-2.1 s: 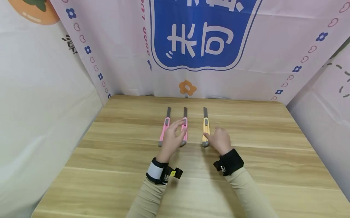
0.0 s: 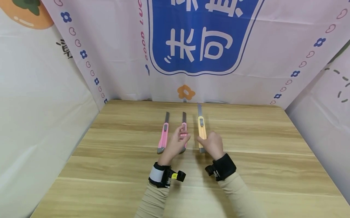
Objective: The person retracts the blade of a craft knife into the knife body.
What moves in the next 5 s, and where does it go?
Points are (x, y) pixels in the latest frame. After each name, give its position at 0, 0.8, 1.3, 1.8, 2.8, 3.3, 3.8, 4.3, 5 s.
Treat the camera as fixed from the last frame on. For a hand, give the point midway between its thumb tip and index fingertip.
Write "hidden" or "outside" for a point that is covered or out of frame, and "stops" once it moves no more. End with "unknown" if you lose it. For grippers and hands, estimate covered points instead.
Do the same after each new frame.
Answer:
yellow craft knife: (202, 130) (199, 129) (199, 128) (198, 128) (204, 140) (204, 141) (204, 141) (203, 137) (204, 134)
left hand: (183, 129) (191, 142) (195, 146) (194, 147) (195, 161) (193, 163) (193, 163) (194, 159) (198, 156)
right hand: (197, 141) (194, 139) (193, 139) (195, 132) (197, 126) stops

